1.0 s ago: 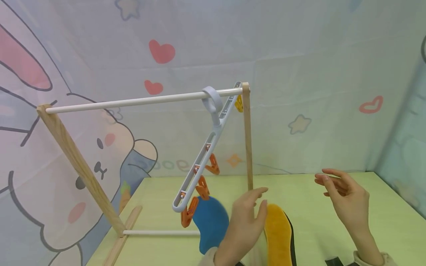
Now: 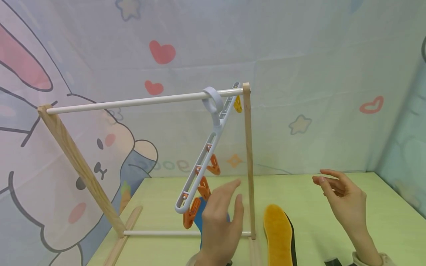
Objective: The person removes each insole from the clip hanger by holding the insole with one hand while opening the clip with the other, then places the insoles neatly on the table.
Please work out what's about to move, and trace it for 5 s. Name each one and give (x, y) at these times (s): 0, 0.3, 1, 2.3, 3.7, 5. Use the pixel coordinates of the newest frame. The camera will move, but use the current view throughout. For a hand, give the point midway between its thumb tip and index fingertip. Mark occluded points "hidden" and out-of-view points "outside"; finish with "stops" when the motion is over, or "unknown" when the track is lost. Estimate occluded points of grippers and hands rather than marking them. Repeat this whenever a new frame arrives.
blue insole: (200, 219) (200, 219) (200, 219) (200, 219) (209, 225) (215, 229)
left hand: (238, 184) (225, 184) (192, 180) (194, 191) (198, 200) (204, 206)
right hand: (311, 173) (311, 173) (309, 173) (280, 179) (228, 183) (202, 183)

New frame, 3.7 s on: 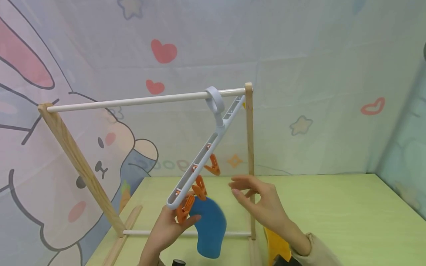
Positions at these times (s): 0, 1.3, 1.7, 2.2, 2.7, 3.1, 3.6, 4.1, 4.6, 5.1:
blue insole: (210, 225) (216, 230) (215, 230) (216, 232) (217, 232) (215, 231) (211, 232) stops
left hand: (198, 200) (204, 206) (203, 201) (201, 201) (200, 196) (199, 196) (198, 199) (199, 198) (203, 212) (201, 218)
right hand: (229, 183) (202, 183) (198, 181) (198, 180) (197, 180) (195, 181) (195, 180) (193, 180) stops

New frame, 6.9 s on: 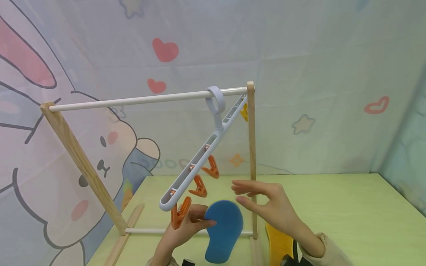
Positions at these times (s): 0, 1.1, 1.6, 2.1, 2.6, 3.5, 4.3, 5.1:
blue insole: (224, 230) (245, 226) (254, 220) (270, 222) (281, 226) (291, 228) (291, 225) (288, 223)
left hand: (215, 216) (235, 212) (244, 206) (259, 207) (270, 210) (276, 212) (277, 207) (278, 198)
right hand: (232, 188) (271, 186) (284, 183) (297, 178) (302, 177) (306, 178) stops

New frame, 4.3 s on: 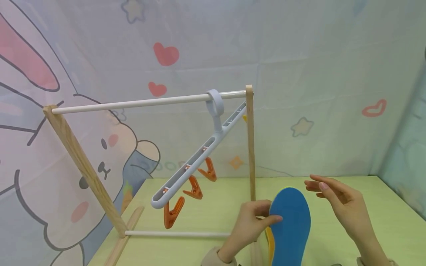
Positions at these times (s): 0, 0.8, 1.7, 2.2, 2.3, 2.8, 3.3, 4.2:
left hand: (277, 208) (277, 200) (276, 199) (271, 199) (270, 199) (266, 201) (266, 199) (265, 203)

